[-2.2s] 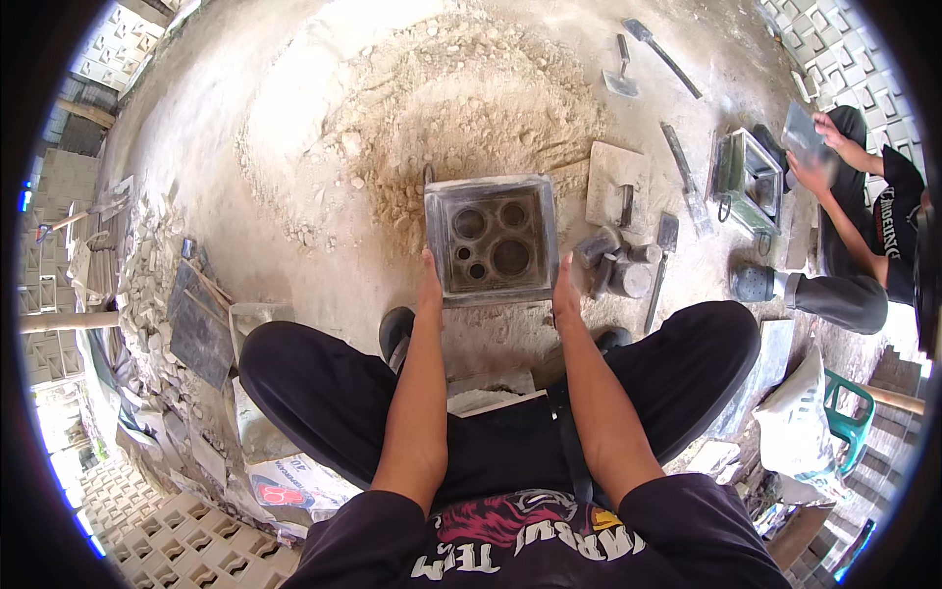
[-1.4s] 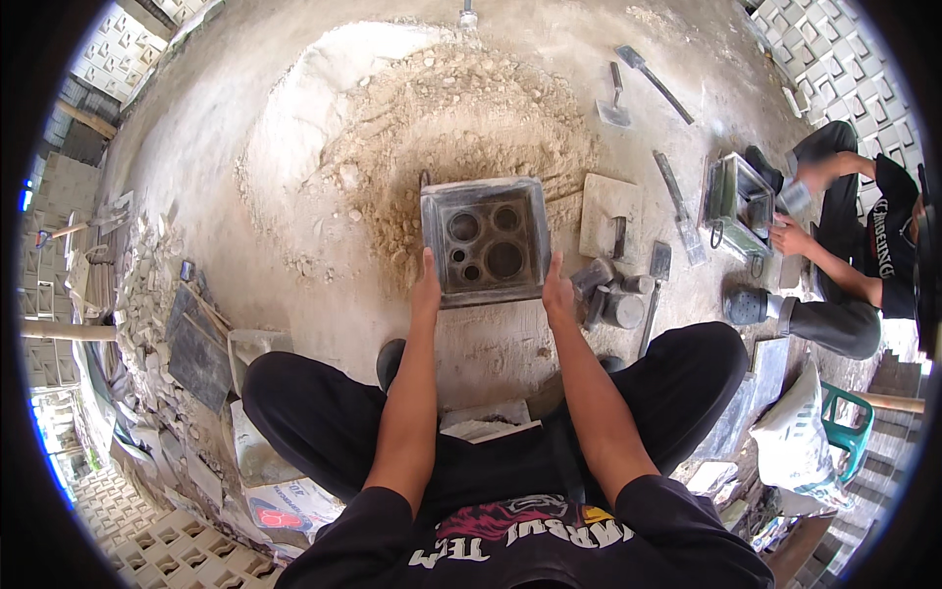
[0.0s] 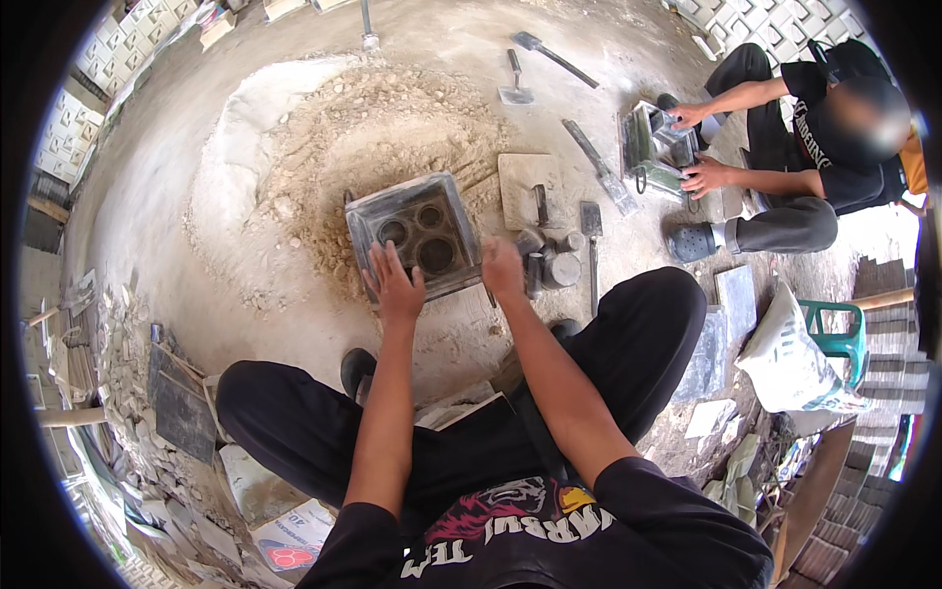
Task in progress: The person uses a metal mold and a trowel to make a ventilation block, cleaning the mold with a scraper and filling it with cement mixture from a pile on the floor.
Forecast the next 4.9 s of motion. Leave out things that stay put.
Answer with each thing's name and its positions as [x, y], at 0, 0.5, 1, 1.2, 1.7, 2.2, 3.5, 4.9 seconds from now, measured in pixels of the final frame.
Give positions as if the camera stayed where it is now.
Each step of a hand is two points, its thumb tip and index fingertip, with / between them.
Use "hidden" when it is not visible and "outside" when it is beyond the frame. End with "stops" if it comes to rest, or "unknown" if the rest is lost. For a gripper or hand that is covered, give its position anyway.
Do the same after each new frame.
square metal block mold: [414, 239] [413, 244] [410, 245] [409, 246] [410, 249] [414, 243] [410, 231] [360, 240]
left hand: [414, 268]/[385, 245] [466, 285]/[449, 276] [450, 289]/[448, 277] [439, 296]/[435, 282] [445, 295]/[436, 281] [454, 291]/[443, 274] [375, 255]/[367, 258] [328, 227]/[334, 234]
right hand: [483, 243]/[497, 243] [502, 244]/[507, 246] [497, 236]/[491, 244] [483, 286]/[490, 279] [468, 298]/[479, 303] [471, 293]/[474, 295] [483, 247]/[482, 289] [382, 245]/[377, 244]

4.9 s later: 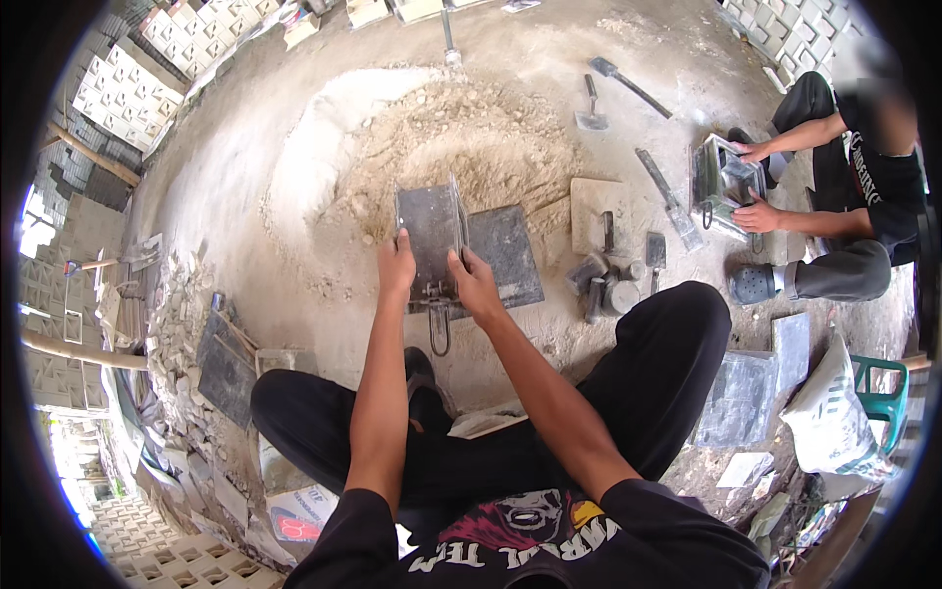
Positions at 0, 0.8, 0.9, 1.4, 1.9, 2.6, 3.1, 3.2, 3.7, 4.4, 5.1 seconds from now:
square metal block mold: [434, 243] [456, 231] [460, 235] [465, 229] [463, 235] [460, 233] [458, 240] [456, 243] [456, 242] [451, 245] [459, 240]
narrow metal cylinder insert: hidden hidden hidden [613, 279] [527, 257] [497, 271] [480, 274] [478, 276] hidden hidden hidden
left hand: [405, 226]/[410, 234] [437, 213]/[416, 204] [466, 209]/[447, 194] [471, 206]/[472, 192] [444, 201]/[429, 183] [444, 201]/[429, 183] [444, 204]/[429, 186] [443, 204]/[428, 186] [441, 210]/[428, 186] stops
right hand: [454, 250]/[450, 248] [534, 257]/[536, 264] [564, 274]/[568, 279] [595, 288]/[600, 281] [536, 235]/[528, 240] [516, 254]/[514, 263] [487, 256]/[486, 262] [485, 254]/[490, 256] [524, 236]/[523, 243] [518, 222]/[508, 217] [548, 256]/[564, 245]

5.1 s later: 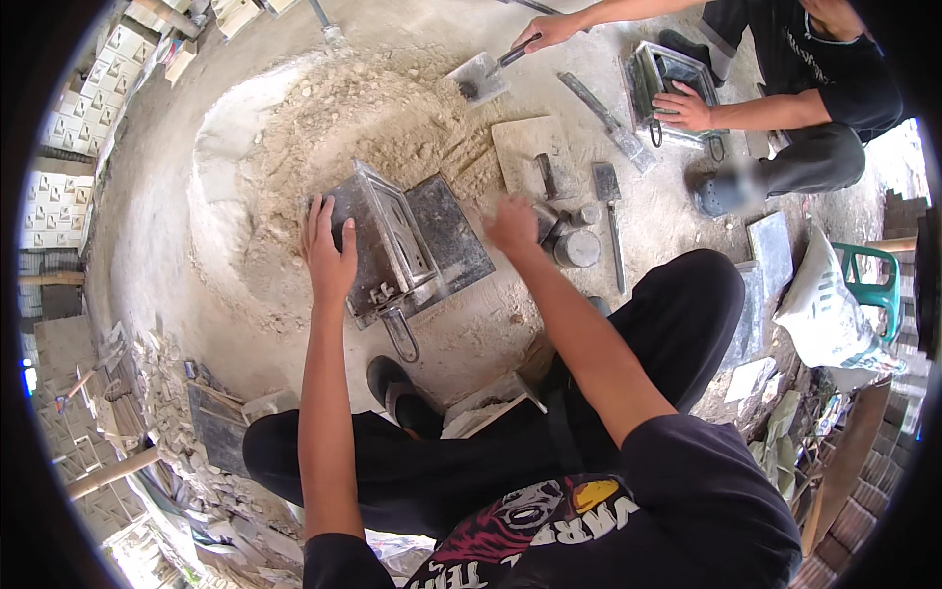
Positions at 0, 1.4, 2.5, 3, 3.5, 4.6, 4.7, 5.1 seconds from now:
medium metal cylinder insert: [542, 224] [411, 251] [333, 276] [253, 172] [450, 188] [386, 212] [393, 207] hidden
left hand: [347, 224]/[329, 200] [332, 215]/[314, 201] [318, 270]/[310, 274] [222, 215]/[211, 215] [331, 200]/[311, 189] [341, 204]/[334, 194] [344, 200]/[339, 192] [356, 198]/[337, 187]
right hand: [484, 220]/[498, 202] [402, 238]/[401, 245] [446, 221]/[447, 225] [378, 160]/[373, 162] [443, 210]/[460, 180] [385, 181]/[377, 191] [395, 179]/[386, 184] [510, 209]/[525, 196]

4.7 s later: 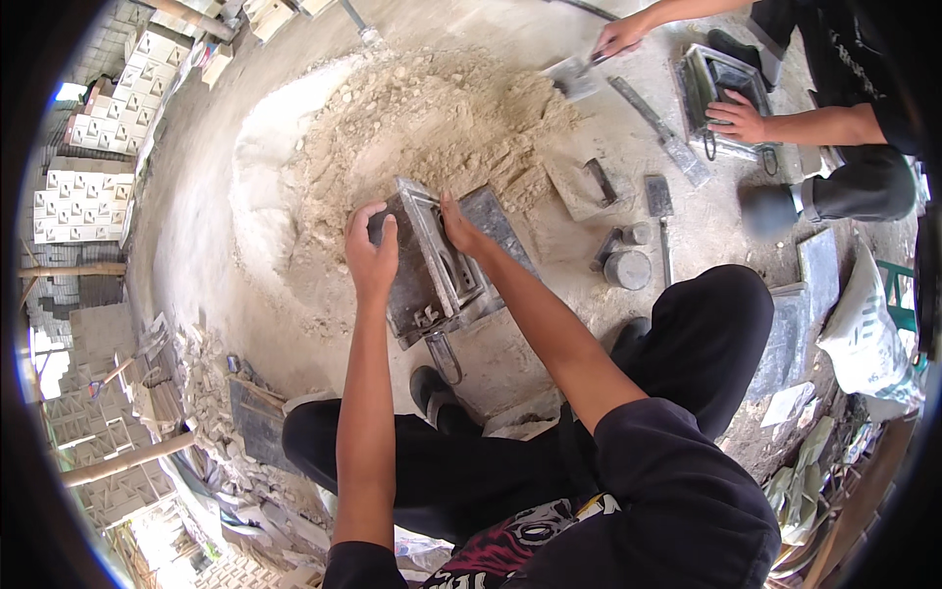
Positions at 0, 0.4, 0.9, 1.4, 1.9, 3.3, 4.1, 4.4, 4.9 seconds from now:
square metal block mold: [428, 262] [416, 272] [400, 295] [400, 295] [400, 295] [428, 255] [410, 257] stops
large metal cylinder insert: [627, 269] [627, 269] [624, 265] [538, 233] [410, 232] [520, 221] [479, 259] [482, 257] [474, 259]
left hand: [389, 218]/[383, 209] [402, 215]/[381, 203] [517, 245]/[509, 212] [558, 253]/[514, 193] [463, 252]/[394, 189] [396, 221]/[379, 204] [383, 235]/[344, 218] [384, 234]/[349, 221] [371, 235]/[362, 224]
right hand: [442, 191]/[433, 194] [560, 226]/[576, 212] [605, 266]/[642, 249] [536, 224]/[550, 192] [583, 186]/[586, 189] [532, 203]/[546, 211] [496, 224]/[482, 231] [499, 222]/[486, 232] [478, 236]/[493, 229]

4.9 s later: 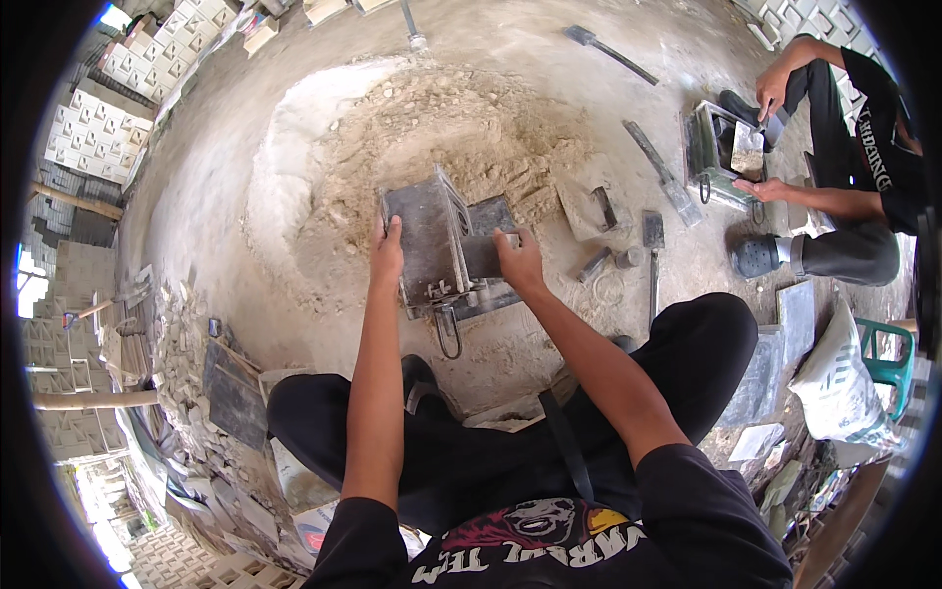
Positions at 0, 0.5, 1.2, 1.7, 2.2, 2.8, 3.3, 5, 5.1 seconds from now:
small metal cylinder insert: [629, 258] [629, 258] [629, 258] [629, 258] [629, 258] [629, 258] [613, 260] [452, 201] [451, 206]
left hand: [397, 213]/[388, 204] [393, 219]/[387, 208] [396, 218]/[386, 208] [399, 213]/[389, 201] [396, 220]/[389, 209] [377, 226]/[396, 227] [372, 225]/[375, 226] [410, 210]/[408, 194] [405, 215]/[402, 200]
right hand: [494, 234]/[505, 232] [489, 231]/[494, 224] [527, 196]/[516, 196] [476, 227]/[474, 217] [466, 262]/[491, 254] [552, 233]/[576, 217] [599, 252]/[621, 255] [466, 171]/[459, 172] [467, 181]/[465, 184]

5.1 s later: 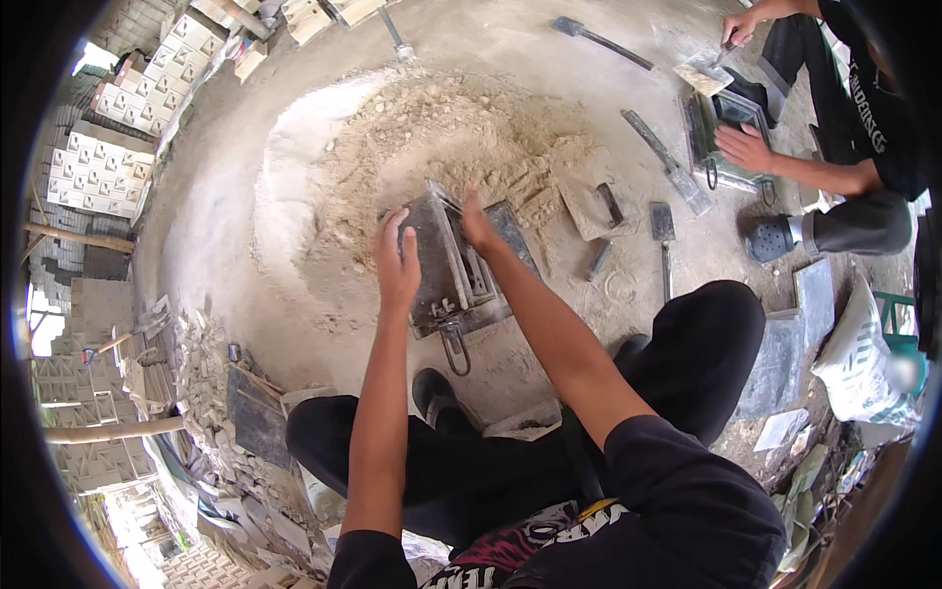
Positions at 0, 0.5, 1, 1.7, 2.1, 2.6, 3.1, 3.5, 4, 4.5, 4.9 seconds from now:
square metal block mold: [442, 261] [453, 254] [451, 256] [450, 256] [450, 254] [443, 257] [438, 257] [430, 255] [471, 240] [505, 222] [485, 232]
small metal cylinder insert: [455, 215] hidden hidden hidden hidden hidden hidden hidden hidden [429, 229] [429, 229]
narrow metal cylinder insert: [598, 261] [606, 255] [542, 269] [502, 254] [494, 260] [483, 267] hidden hidden hidden hidden hidden
left hand: [408, 229]/[404, 213] [421, 219]/[408, 202] [412, 220]/[409, 208] [421, 223]/[415, 211] [421, 220]/[417, 208] [415, 224]/[411, 212] [395, 226]/[399, 211] [373, 247]/[386, 238] [404, 224]/[422, 202] [460, 263]/[472, 268] [448, 277]/[455, 280]
right hand: [471, 187]/[470, 188] [595, 255]/[620, 257] [536, 263]/[537, 271] [516, 230]/[518, 239] [497, 241]/[495, 244] [485, 259]/[484, 255] [479, 247]/[480, 246] [456, 220]/[462, 224] [499, 220]/[500, 215] [547, 208]/[549, 209] [526, 216]/[528, 222]

